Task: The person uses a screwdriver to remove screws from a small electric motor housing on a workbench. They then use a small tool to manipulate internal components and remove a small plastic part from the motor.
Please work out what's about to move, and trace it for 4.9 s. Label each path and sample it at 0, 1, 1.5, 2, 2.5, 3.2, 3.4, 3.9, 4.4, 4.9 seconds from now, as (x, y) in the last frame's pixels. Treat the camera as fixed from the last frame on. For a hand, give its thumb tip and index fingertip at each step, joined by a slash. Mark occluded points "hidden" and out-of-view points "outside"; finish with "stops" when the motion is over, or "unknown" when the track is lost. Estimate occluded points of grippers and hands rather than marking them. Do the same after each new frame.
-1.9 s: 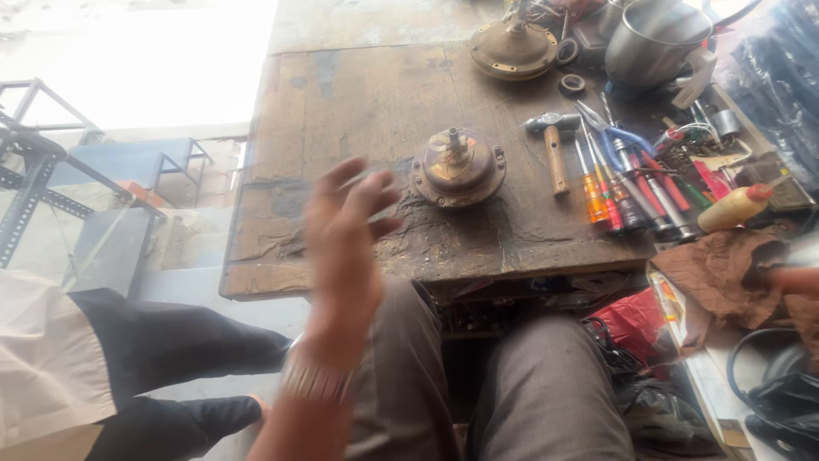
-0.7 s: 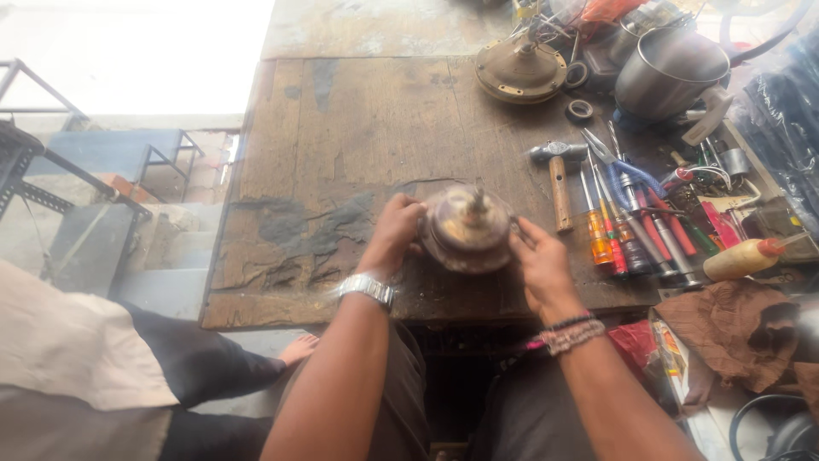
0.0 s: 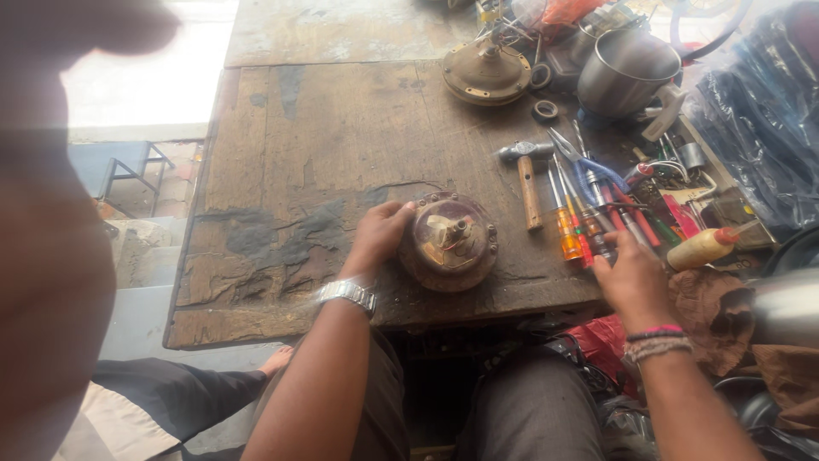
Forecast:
black-handled screwdriver with orange collar: (591, 228) (542, 196) (531, 192) (522, 180) (530, 181) stops
left hand: (413, 202)/(413, 209) (406, 199)/(413, 202) (405, 202)/(413, 206) (405, 204)/(411, 206) (408, 182)/(428, 199) (392, 175)/(366, 151) (385, 171)/(362, 154) (380, 173)/(375, 164) (393, 199)/(395, 216) (397, 204)/(406, 214)
right hand: (596, 260)/(612, 238) (611, 142)/(602, 137) (586, 134)/(577, 133) (548, 114)/(542, 122) (554, 115)/(548, 122) (548, 119)/(545, 125) (551, 117)/(549, 125) (549, 118)/(547, 125) (557, 118)/(553, 126) (558, 117)/(554, 125)

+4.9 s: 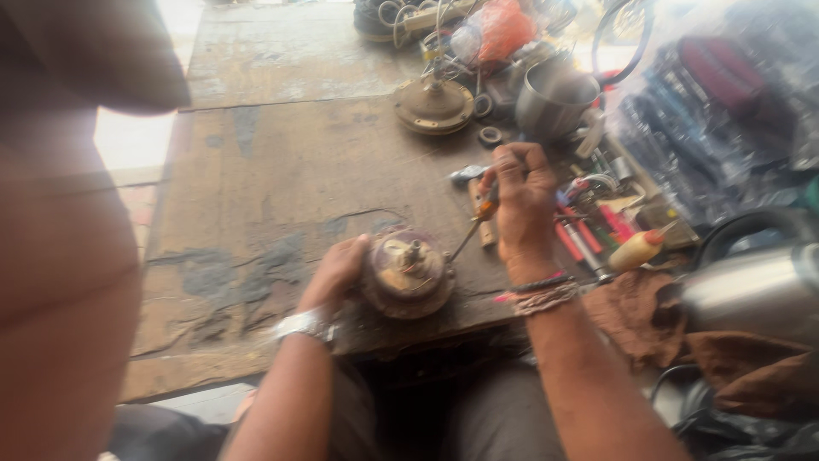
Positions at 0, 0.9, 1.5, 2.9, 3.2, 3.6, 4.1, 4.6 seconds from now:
left hand: (362, 236)/(371, 246) (361, 237)/(371, 250) (361, 240)/(371, 255) (360, 241)/(366, 256) (358, 240)/(367, 259) (361, 239)/(366, 257) (360, 242)/(366, 259) (357, 230)/(329, 204)
right hand: (499, 151)/(496, 158) (490, 154)/(493, 159) (487, 159)/(490, 163) stops

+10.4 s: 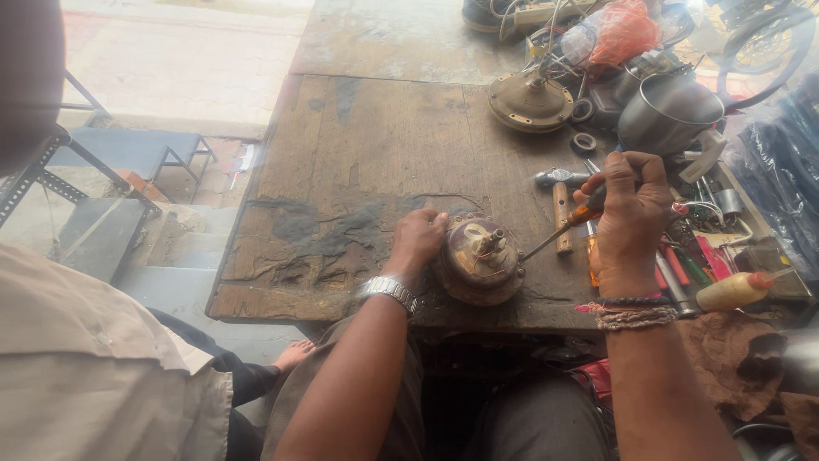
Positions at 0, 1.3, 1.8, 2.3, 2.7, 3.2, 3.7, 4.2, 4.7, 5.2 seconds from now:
black-handled screwdriver with orange collar: (578, 215) (578, 221) (569, 220) (554, 228) (569, 222) (570, 226) (573, 213) (572, 219) (567, 217) (556, 211)
left hand: (444, 215)/(439, 218) (479, 120)/(472, 95) (448, 220)/(447, 223) (450, 218)/(447, 219) (447, 217)/(446, 221) (446, 220)/(445, 223) (450, 212)/(449, 215) stops
right hand: (613, 156)/(611, 163) (603, 163)/(600, 166) (597, 163)/(595, 166) (572, 173)/(564, 194) (614, 147)/(592, 163) (615, 158)/(591, 180) (613, 147)/(592, 168) (621, 148)/(598, 171) (606, 153)/(598, 172) (582, 161)/(574, 178)

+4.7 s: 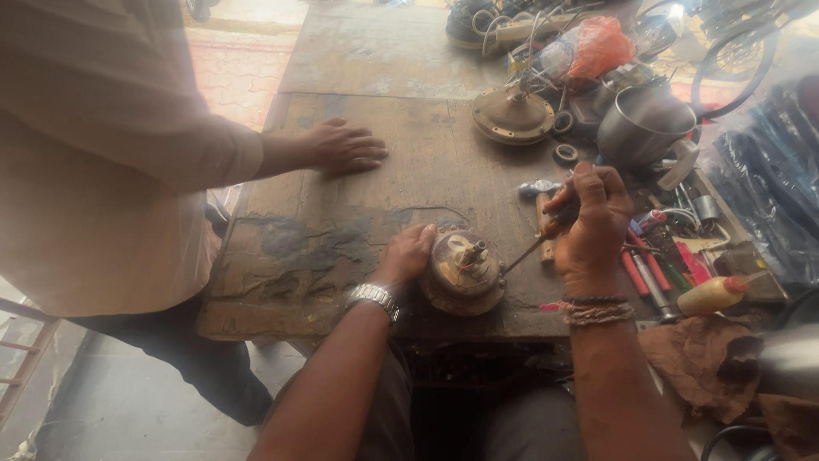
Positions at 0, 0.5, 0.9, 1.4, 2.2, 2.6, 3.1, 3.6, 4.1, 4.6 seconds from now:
round metal motor housing: (463, 271) (464, 270) (463, 271) (462, 271) (462, 278) (460, 279) (452, 285) stops
black-handled screwdriver with orange collar: (546, 232) (534, 231) (540, 227) (538, 229) (546, 227) (568, 239) (563, 251) (543, 251) (528, 253) (537, 252)
left hand: (432, 227)/(433, 229) (432, 226)/(434, 230) (428, 225)/(429, 234) (425, 228)/(426, 235) (429, 233)/(429, 238) (419, 236)/(416, 249) (423, 234)/(412, 247) (422, 236)/(413, 254) stops
right hand: (582, 168)/(575, 187) (557, 177)/(551, 194) (589, 154)/(570, 179) (562, 173)/(557, 189) (581, 157)/(574, 165) (610, 169)/(601, 180) (603, 185)/(591, 194) (578, 192)/(566, 200) (552, 197)/(541, 207) (575, 196)/(570, 203)

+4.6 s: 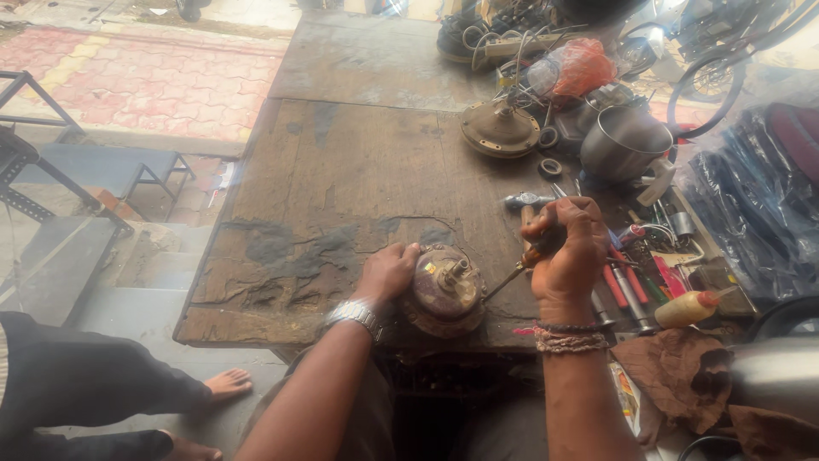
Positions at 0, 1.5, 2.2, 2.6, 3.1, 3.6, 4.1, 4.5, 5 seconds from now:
black-handled screwdriver with orange collar: (527, 260) (537, 253) (535, 258) (551, 260) (552, 267) (498, 257) stops
translucent orange-handled screwdriver: hidden hidden hidden hidden (566, 257) (565, 268) (632, 250) (562, 260) (554, 256)
right hand: (565, 207)/(560, 215) (566, 180)/(551, 210) (558, 206)/(553, 228) (595, 206)/(576, 228) (542, 294)/(546, 273) (554, 301)/(572, 280) (654, 222)/(668, 223) (625, 207)/(592, 230) (606, 204)/(580, 226)

